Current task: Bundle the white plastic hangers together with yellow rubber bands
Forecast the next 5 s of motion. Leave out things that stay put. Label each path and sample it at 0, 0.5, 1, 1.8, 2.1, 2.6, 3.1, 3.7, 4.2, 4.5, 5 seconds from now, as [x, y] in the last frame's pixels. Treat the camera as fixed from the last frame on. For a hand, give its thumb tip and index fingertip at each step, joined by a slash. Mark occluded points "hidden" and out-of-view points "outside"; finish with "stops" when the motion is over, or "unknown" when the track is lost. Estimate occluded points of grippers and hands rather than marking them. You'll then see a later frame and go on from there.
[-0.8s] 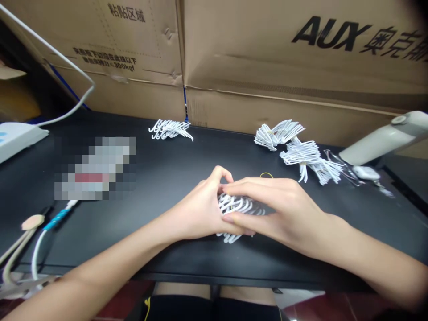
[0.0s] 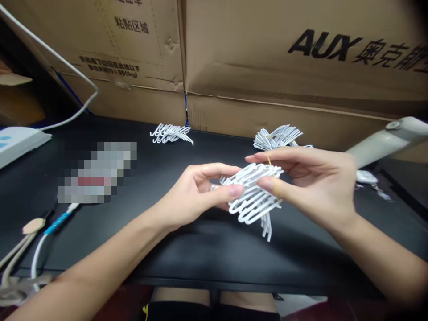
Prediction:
large bundle of white plastic hangers: [255, 193] [246, 199] [248, 202] [251, 182] [249, 183] [252, 182] [255, 183] [271, 207] [276, 212] stops
yellow rubber band: [274, 178] [255, 182] [241, 200] [252, 183] [249, 186] [251, 186] [254, 188] [265, 183] [272, 188] stops
left hand: [247, 194]/[250, 175] [246, 206]/[246, 193] [248, 225]/[233, 179] [240, 190]/[244, 167] [243, 198]/[241, 171] [243, 198]/[235, 175] [244, 200]/[236, 176] [242, 216]/[263, 217] [254, 222]/[261, 221] [249, 219]/[258, 225] [250, 216]/[261, 223]
right hand: [253, 186]/[255, 162] [241, 214]/[233, 184] [246, 230]/[239, 205] [282, 183]/[278, 167] [275, 194]/[273, 191] [280, 196]/[274, 195] [289, 201]/[281, 199] [298, 198]/[283, 179] [292, 208]/[282, 206] [290, 208]/[284, 205] [285, 203]/[279, 202]

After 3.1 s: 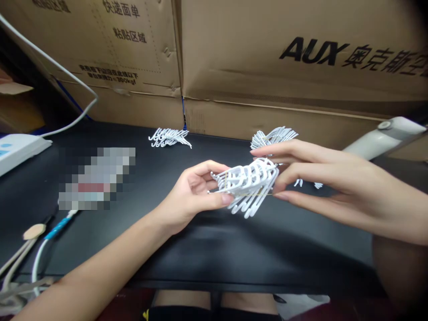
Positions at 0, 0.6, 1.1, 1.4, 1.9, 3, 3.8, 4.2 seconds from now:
large bundle of white plastic hangers: [249, 185] [265, 207] [270, 212] [269, 213] [268, 213] [272, 218] [263, 215] [238, 167]
yellow rubber band: [249, 189] [259, 185] [265, 189] [265, 187] [266, 188] [273, 192] hidden hidden
left hand: [238, 201]/[231, 178] [238, 217]/[257, 217] [249, 222]/[256, 221] [244, 219]/[253, 225] [246, 216]/[255, 223] [246, 215]/[254, 219] [243, 214]/[247, 205] [218, 164]/[226, 166]
right hand: [282, 201]/[274, 199] [289, 198]/[275, 180] [285, 208]/[275, 206] [283, 208]/[277, 205] [278, 203]/[273, 203] [288, 217]/[287, 213] [260, 222]/[250, 206] [242, 154]/[237, 161]

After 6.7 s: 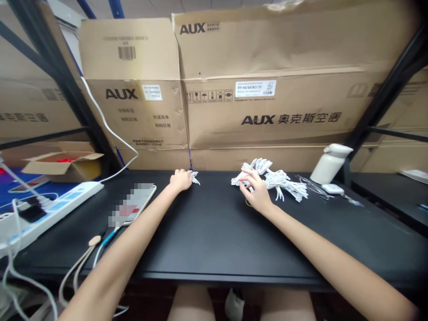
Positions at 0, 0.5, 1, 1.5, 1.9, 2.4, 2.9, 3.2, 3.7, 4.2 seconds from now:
small pile of white plastic hangers: [191, 177] [209, 193] [214, 197] [215, 197] stops
white plastic hanger: hidden hidden hidden hidden [225, 196] [226, 196] [233, 191] [234, 178] [221, 191] [218, 189]
left hand: [193, 176]/[193, 173] [216, 198]/[213, 185] [222, 207]/[223, 188] [221, 207]/[224, 190] [223, 209]/[225, 192] [224, 210]/[227, 192] [224, 209]/[225, 193] [226, 203]/[223, 183] [223, 195]/[225, 181] [221, 190]/[221, 183]
right hand: [241, 184]/[238, 183] [225, 200]/[223, 198] [230, 199]/[228, 199] [233, 200]/[231, 201] [233, 202]/[231, 200] [231, 202]/[233, 205] [241, 193]/[241, 196] [241, 185]/[241, 187] [229, 197]/[230, 200] [232, 198]/[232, 199]

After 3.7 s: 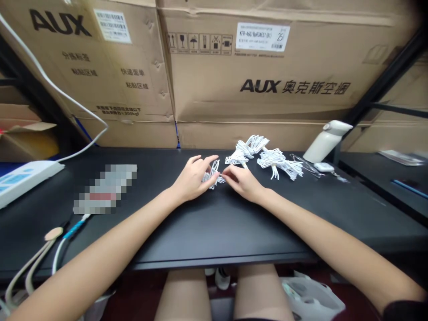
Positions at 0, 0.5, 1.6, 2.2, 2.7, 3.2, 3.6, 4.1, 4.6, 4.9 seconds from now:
white plastic hanger: [215, 170] [210, 168] [214, 167] [208, 161] [208, 162] [208, 163] [212, 164] stops
white plastic hanger: hidden hidden hidden hidden [224, 173] [231, 156] [227, 155] [218, 165] stops
left hand: [217, 175]/[220, 159] [215, 169]/[214, 161] [215, 168]/[215, 158] [212, 162]/[209, 152] [213, 163]/[209, 154] [213, 164]/[209, 156] [217, 169]/[214, 157] stops
right hand: [224, 177]/[224, 180] [226, 178]/[226, 179] [226, 174]/[225, 176] [229, 172]/[225, 173] [238, 178]/[237, 179] [239, 164]/[238, 168] [236, 163]/[236, 167] [230, 171]/[228, 174] [228, 173]/[226, 175] [226, 175]/[225, 177]

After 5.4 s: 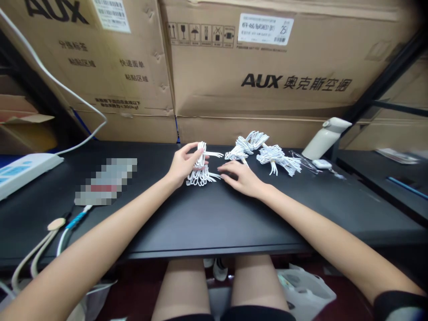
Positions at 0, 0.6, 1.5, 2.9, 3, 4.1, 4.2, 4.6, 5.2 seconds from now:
white plastic hanger: [201, 152] [205, 154] [206, 155] [207, 154] [207, 154] [209, 156] stops
white plastic hanger: [203, 153] [207, 155] [208, 156] [209, 155] [209, 155] [211, 157] stops
white plastic hanger: hidden hidden [211, 176] [225, 148] [221, 150] [214, 157] stops
left hand: [206, 150]/[203, 146] [209, 152]/[205, 148] [209, 153]/[206, 149] [211, 156]/[207, 147] [212, 157]/[209, 149] [215, 157]/[213, 156] stops
right hand: [224, 176]/[217, 171] [220, 184]/[213, 178] [222, 180]/[220, 182] [236, 157]/[236, 161] [234, 159]/[234, 163] [231, 163]/[230, 166] [231, 164]/[229, 166] [230, 165]/[227, 167] [229, 165]/[226, 167]

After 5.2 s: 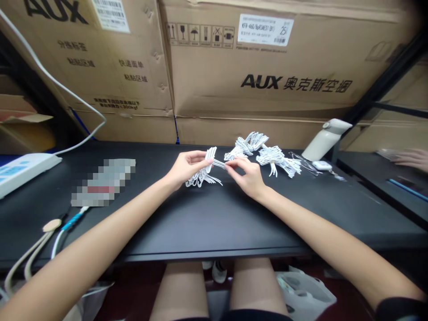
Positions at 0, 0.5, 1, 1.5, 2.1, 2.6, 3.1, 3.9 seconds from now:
white plastic hanger: [209, 158] [209, 158] [208, 157] [196, 150] [197, 151] [202, 150] [205, 154] [208, 157]
white plastic hanger: [211, 159] [211, 159] [210, 158] [198, 150] [199, 151] [204, 151] [207, 155] [210, 158]
white plastic hanger: [213, 159] [213, 159] [212, 158] [199, 150] [200, 152] [205, 151] [209, 155] [211, 158]
white plastic hanger: hidden hidden hidden hidden [212, 173] [230, 149] [223, 153] [213, 159]
left hand: [215, 162]/[213, 157] [215, 161]/[214, 157] [213, 159]/[212, 155] [203, 150]/[201, 149] [204, 152]/[201, 151] [209, 152]/[206, 148] [211, 159]/[209, 151] [213, 161]/[211, 154]
right hand: [228, 166]/[225, 169] [228, 168]/[224, 168] [228, 167]/[223, 166] [221, 176]/[218, 174] [226, 175]/[225, 178] [236, 158]/[237, 159] [229, 163]/[231, 163] [228, 164]/[227, 164]

